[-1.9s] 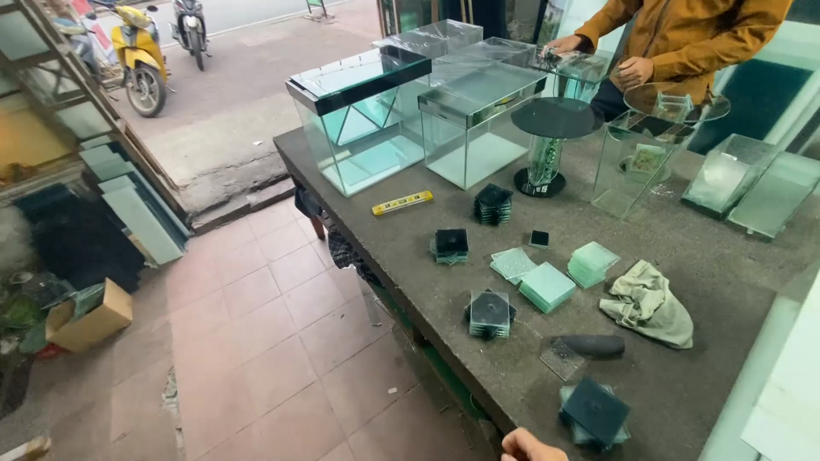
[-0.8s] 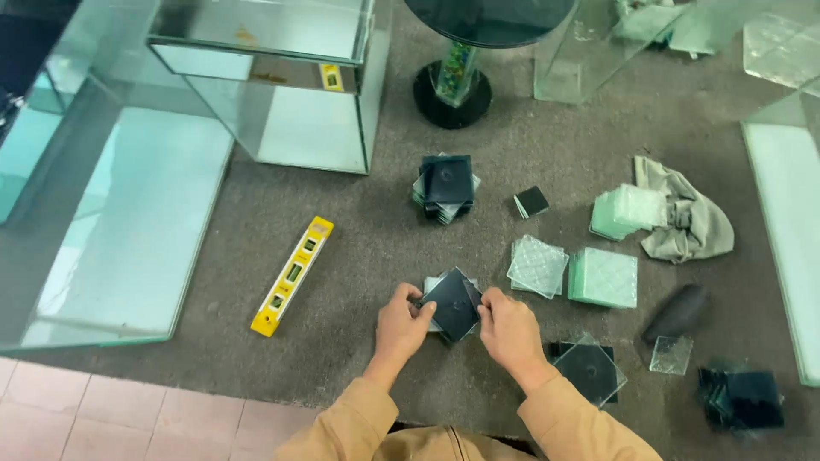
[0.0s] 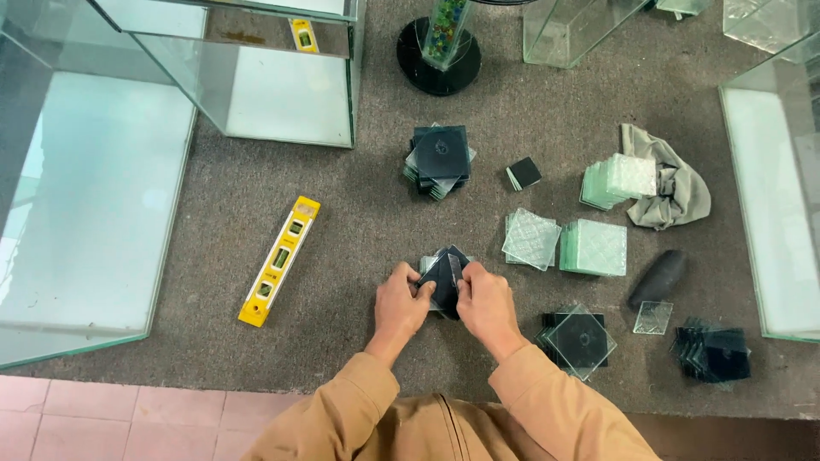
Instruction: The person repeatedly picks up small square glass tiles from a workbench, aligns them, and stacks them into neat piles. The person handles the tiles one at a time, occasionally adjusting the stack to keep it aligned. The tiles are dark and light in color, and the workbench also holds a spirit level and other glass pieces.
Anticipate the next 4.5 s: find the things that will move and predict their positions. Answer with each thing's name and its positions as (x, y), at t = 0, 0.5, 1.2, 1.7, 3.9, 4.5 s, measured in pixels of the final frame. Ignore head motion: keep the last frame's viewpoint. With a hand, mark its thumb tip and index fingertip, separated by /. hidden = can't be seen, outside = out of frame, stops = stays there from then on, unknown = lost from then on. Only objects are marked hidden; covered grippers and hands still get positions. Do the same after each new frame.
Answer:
thin metal scraper blade: (457, 271) (464, 271) (452, 276) (477, 274) (605, 363) (590, 334)
left hand: (432, 287)/(418, 284) (431, 286)/(418, 284) (431, 288)/(418, 285) (427, 286)/(414, 282) (383, 393)/(365, 372) (553, 344)/(540, 334)
right hand: (465, 285)/(468, 290) (469, 288)/(472, 293) (463, 288)/(467, 293) (486, 284)/(487, 290) (612, 372)/(613, 378) (596, 345)/(598, 352)

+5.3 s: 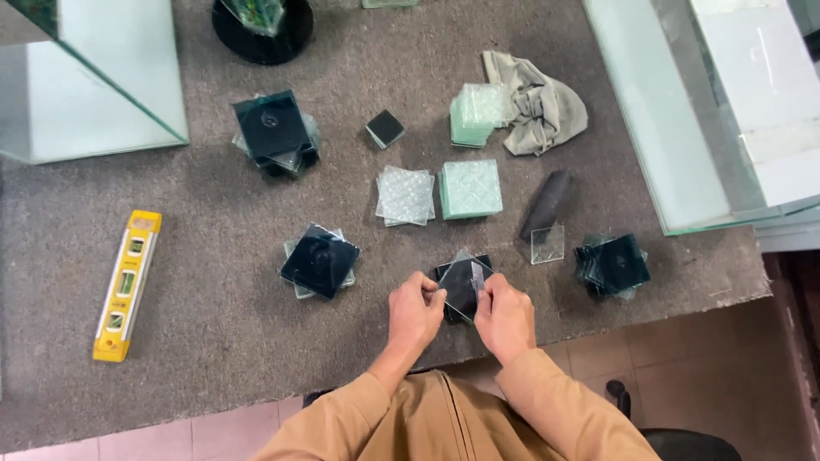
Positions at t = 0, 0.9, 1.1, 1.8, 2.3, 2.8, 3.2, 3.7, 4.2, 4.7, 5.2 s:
thin metal scraper blade: (478, 279) (476, 277) (474, 278) (475, 286) (468, 281) (468, 282) (467, 282) (477, 304) (470, 334) (474, 355) (481, 385)
left hand: (440, 291)/(434, 290) (440, 291)/(432, 290) (441, 290)/(433, 289) (443, 290)/(435, 290) (439, 289)/(432, 288) (439, 288)/(431, 286) (438, 288)/(430, 285) (483, 315)/(469, 306) (455, 312)/(461, 319) (319, 372)/(366, 351) (202, 415)/(247, 387)
right hand: (482, 292)/(486, 297) (482, 287)/(487, 292) (483, 287)/(487, 292) (481, 290)/(487, 296) (482, 291)/(485, 297) (481, 293)/(483, 297) (478, 293)/(480, 296) (485, 325)/(489, 338) (474, 337)/(480, 349) (477, 357)/(488, 371) (489, 387)/(491, 398)

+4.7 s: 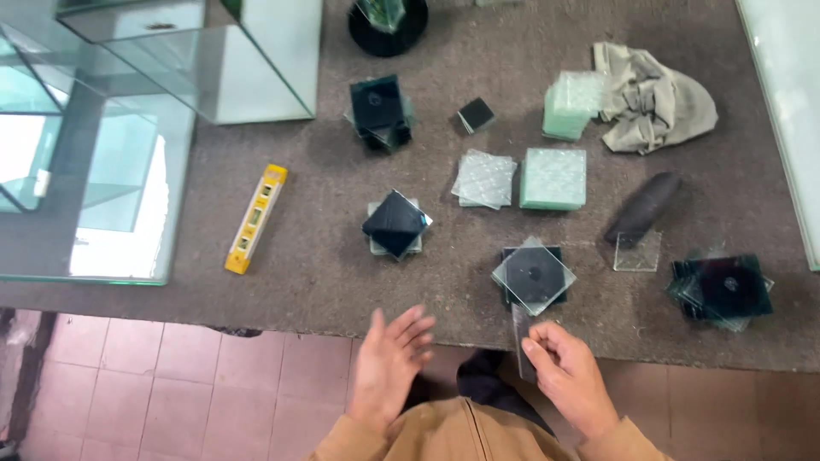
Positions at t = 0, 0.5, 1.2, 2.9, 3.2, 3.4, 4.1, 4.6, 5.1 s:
thin metal scraper blade: (523, 339) (524, 371) hidden hidden hidden hidden (470, 306) (383, 198) (383, 205)
twisted stack of dark glass tiles with ring mark: (381, 111) (381, 111) (381, 111) (381, 111) (381, 111) (387, 116) (384, 192) (370, 215) (363, 216)
left hand: (375, 314)/(420, 312) (285, 335)/(322, 327) (398, 353)/(404, 346) (338, 211)/(297, 129) (380, 149)/(371, 52) (372, 158)/(389, 73) (365, 224)/(395, 144) (368, 253)/(335, 196) (364, 232)/(346, 199)
right hand: (526, 343)/(535, 358) (533, 375)/(533, 388) (532, 283)/(537, 290) unknown

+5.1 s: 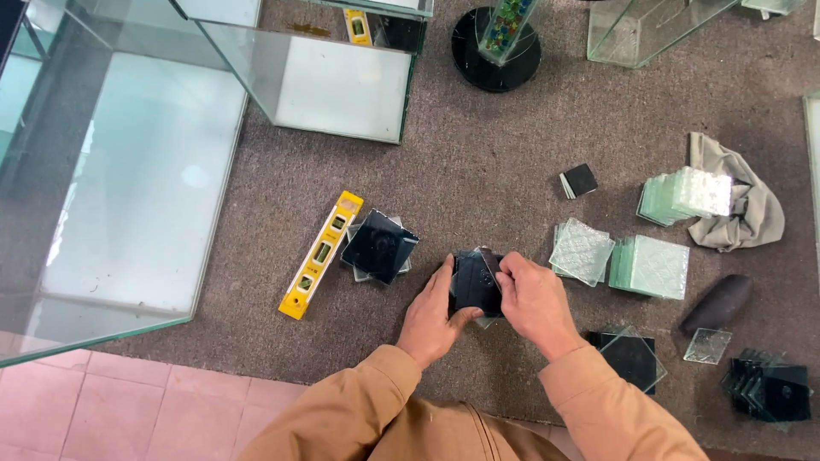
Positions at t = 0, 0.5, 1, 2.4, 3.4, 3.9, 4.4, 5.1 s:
thin metal scraper blade: (491, 269) (493, 270) (492, 265) (479, 283) (519, 310) (568, 372) outside outside
left hand: (481, 305)/(448, 255) (482, 310)/(450, 256) (480, 306)/(451, 255) (479, 306)/(449, 255) (527, 333)/(515, 316) (557, 373)/(556, 374) (542, 408)/(562, 409) (396, 397)/(406, 382)
right hand: (503, 276)/(506, 281) (505, 276)/(508, 282) (502, 276)/(505, 281) (495, 286)/(498, 287) (527, 330)/(524, 334) (571, 389)/(569, 402) outside outside

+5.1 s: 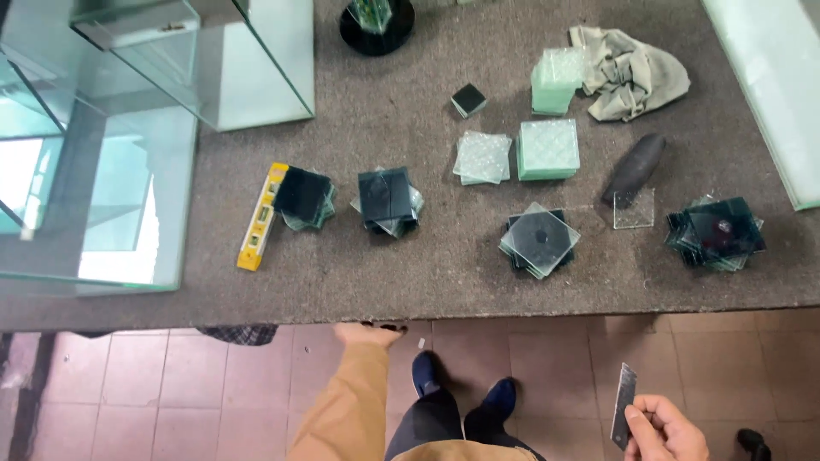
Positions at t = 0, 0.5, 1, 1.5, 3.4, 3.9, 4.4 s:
thin metal scraper blade: (623, 405) (659, 359) (729, 233) (721, 219) hidden hidden hidden
left hand: (345, 321)/(367, 318) (404, 336)/(416, 342) (680, 306)/(639, 244) (712, 268)/(675, 206) unknown
right hand: (632, 412)/(624, 419) (671, 370)/(662, 381) (747, 248)/(748, 255) (735, 229)/(739, 234) unknown

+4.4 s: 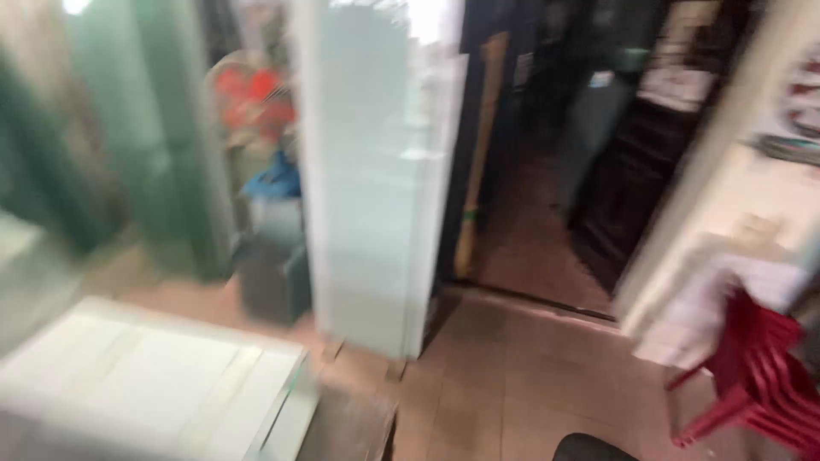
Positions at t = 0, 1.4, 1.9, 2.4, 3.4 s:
left hand: outside/(297, 434) outside outside outside outside
right hand: (327, 440)/(335, 441) outside outside outside outside

